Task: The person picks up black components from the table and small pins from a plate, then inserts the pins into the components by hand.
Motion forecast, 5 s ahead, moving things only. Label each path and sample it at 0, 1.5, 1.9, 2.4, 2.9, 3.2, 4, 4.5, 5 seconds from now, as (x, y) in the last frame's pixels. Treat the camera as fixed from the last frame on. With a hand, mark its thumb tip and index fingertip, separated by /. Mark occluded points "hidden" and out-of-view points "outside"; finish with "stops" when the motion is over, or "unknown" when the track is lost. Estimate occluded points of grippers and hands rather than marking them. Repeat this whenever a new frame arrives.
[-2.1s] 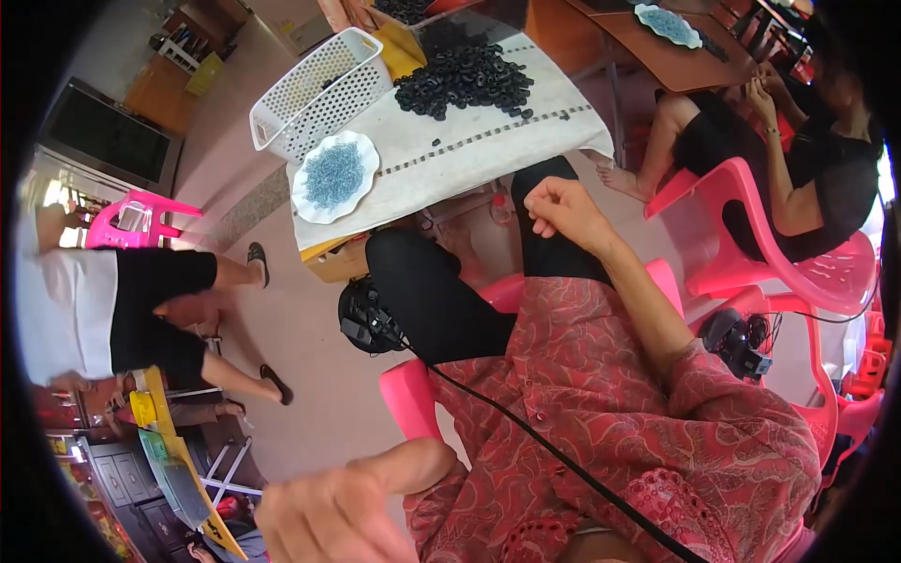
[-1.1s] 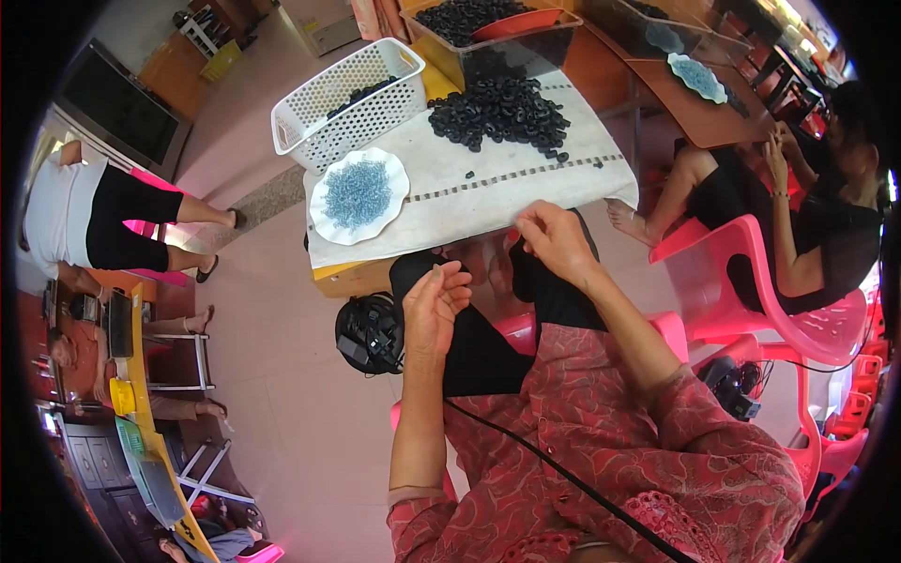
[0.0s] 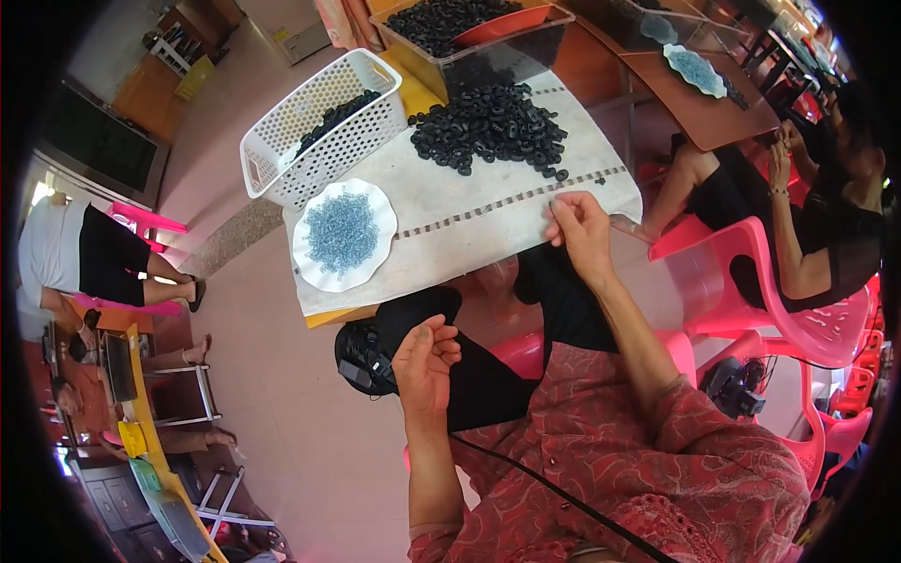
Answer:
black oval plastic component: hidden (525, 213) (495, 280) (471, 332) (469, 349) (480, 349) (476, 346) (477, 343) (468, 348)
small black pin: hidden hidden (554, 247) (514, 335) (506, 359) (512, 316) hidden hidden (484, 367)
left hand: (422, 330)/(438, 318) (525, 213)/(526, 200) (496, 283)/(500, 260) (467, 340)/(472, 320) (458, 364)/(469, 345) (473, 359)/(477, 342) (465, 353)/(469, 337) (465, 352)/(469, 336) (452, 363)/(455, 342)
right hand: (558, 203)/(555, 205) (561, 241)/(560, 231) (560, 251)/(557, 245) (525, 341)/(516, 328) (519, 365)/(510, 355) (522, 321)/(513, 311) (494, 210)/(492, 204) (499, 221)/(501, 218) (498, 370)/(499, 380)

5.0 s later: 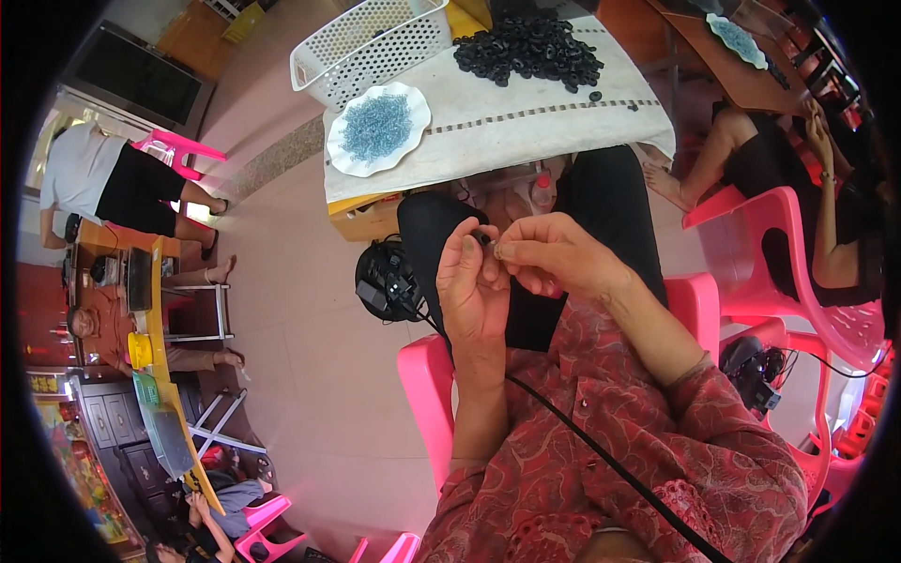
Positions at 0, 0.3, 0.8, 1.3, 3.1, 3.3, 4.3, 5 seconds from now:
black oval plastic component: (483, 239) (487, 242) (495, 238) (493, 232) (509, 240) stops
small black pin: (494, 245) (495, 246) (504, 238) hidden (520, 239) (520, 237) hidden hidden
left hand: (462, 242)/(468, 221) (469, 243)/(475, 221) (483, 243)/(485, 223) (476, 237)/(482, 222) (495, 241)/(502, 225) (496, 241)/(502, 225) (502, 244)/(505, 227) (502, 245)/(502, 230)
right hand: (508, 248)/(508, 264) (511, 245)/(514, 266) (517, 236)/(517, 262) (520, 233)/(509, 235) (533, 241)/(523, 229) (532, 241)/(521, 229) (530, 243)/(526, 235) (530, 245)/(525, 238)

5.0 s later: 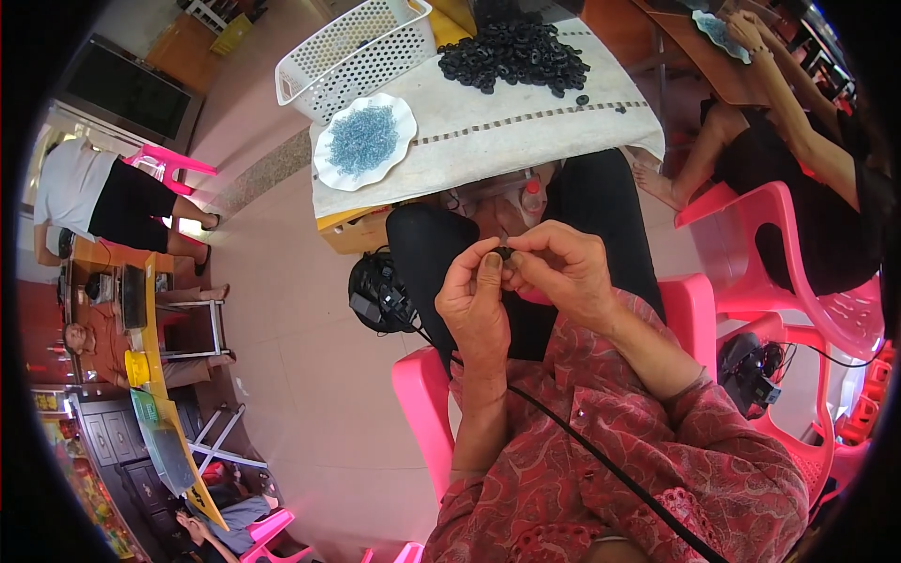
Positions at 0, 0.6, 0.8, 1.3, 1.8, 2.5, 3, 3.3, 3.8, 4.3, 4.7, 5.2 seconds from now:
black oval plastic component: (503, 252) (506, 253) (507, 253) (503, 252) (500, 254) (502, 255) (508, 255) (509, 256) (526, 260) (533, 262) (526, 265) (520, 259)
left hand: (493, 257)/(492, 241) (499, 256)/(498, 243) (500, 257)/(500, 246) (496, 255)/(495, 241) (488, 256)/(490, 239) (485, 256)/(497, 241) (498, 255)/(500, 240) (501, 257)/(502, 244) (516, 259)/(517, 245) (524, 262)/(524, 249) (519, 264)/(522, 252) (507, 258)/(511, 240)
right hand: (520, 256)/(515, 248) (522, 254)/(523, 248) (522, 254)/(523, 250) (517, 257)/(515, 251) (520, 258)/(513, 249) (521, 259)/(515, 255) (522, 256)/(525, 251) (522, 257)/(526, 252) (538, 261)/(536, 257) (540, 269)/(544, 258) (535, 268)/(542, 264) (534, 253)/(535, 256)

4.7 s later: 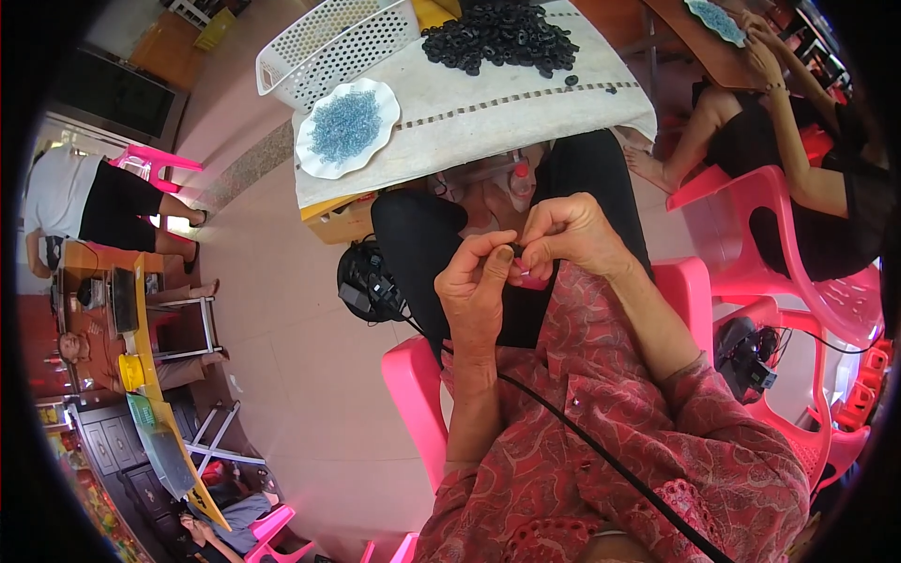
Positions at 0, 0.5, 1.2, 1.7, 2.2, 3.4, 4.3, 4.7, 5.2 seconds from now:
black oval plastic component: (515, 249) (509, 243) (481, 204) hidden hidden hidden hidden hidden hidden
black oval plastic component: (570, 80) (570, 80) (570, 80) (570, 79) (569, 77) (472, 223) (466, 236) stops
left hand: (508, 249)/(510, 237) (495, 243)/(500, 224) (468, 238)/(465, 219) (473, 239)/(475, 225) (462, 238)/(464, 225) (472, 237)/(466, 219) (462, 239)/(471, 228) stops
right hand: (525, 253)/(532, 248) (523, 237)/(525, 240) (494, 199)/(497, 204) outside (580, 67)/(583, 68) (486, 221)/(478, 218) (505, 172)/(504, 169) (553, 69)/(559, 46) (512, 83)/(500, 66)

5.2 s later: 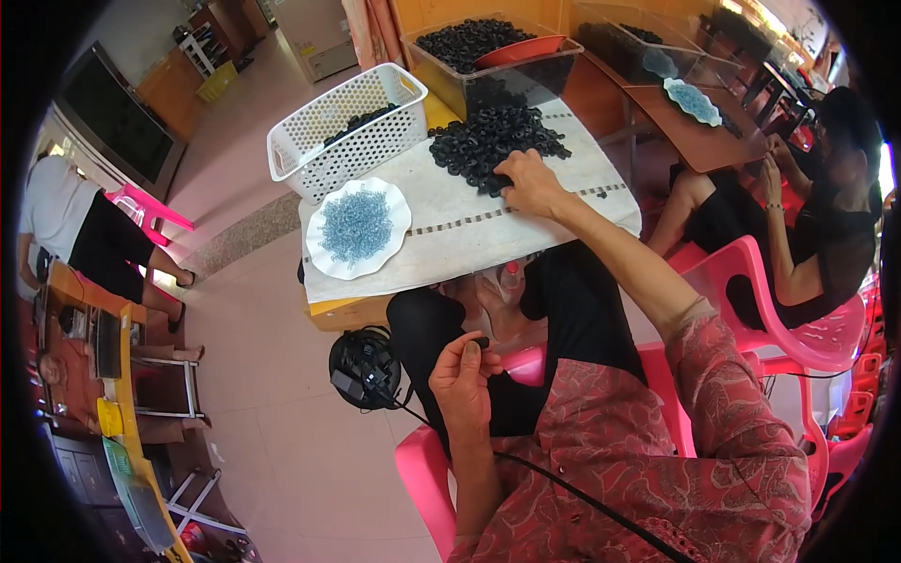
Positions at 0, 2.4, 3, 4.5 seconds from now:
left hand: (471, 344)/(477, 333) (453, 348)/(458, 336) unknown
right hand: (511, 189)/(500, 171) (529, 159)/(513, 147) (527, 178)/(510, 175) (532, 218)/(533, 212)

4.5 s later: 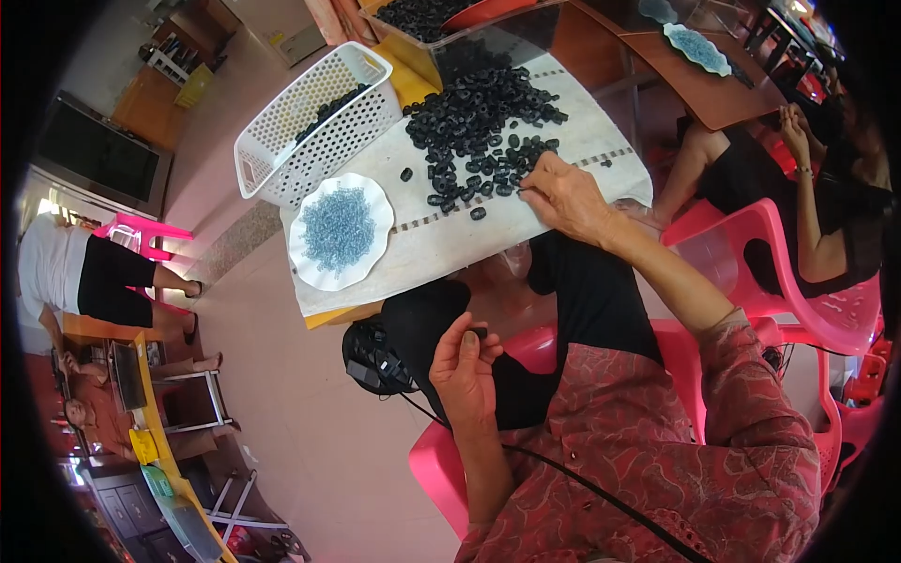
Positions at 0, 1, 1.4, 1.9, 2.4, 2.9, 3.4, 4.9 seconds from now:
black oval plastic component: (479, 332) (473, 333) (470, 333) (476, 331) (466, 337) (459, 334) stops
small black pin: hidden hidden (496, 286) (491, 315) hidden hidden hidden hidden
right hand: (530, 197)/(530, 189) (527, 206)/(531, 202) (504, 288)/(496, 282) (502, 316)/(493, 309) (457, 277)/(448, 274) (397, 217)/(381, 217) (405, 212)/(392, 212) (389, 213)/(385, 210)

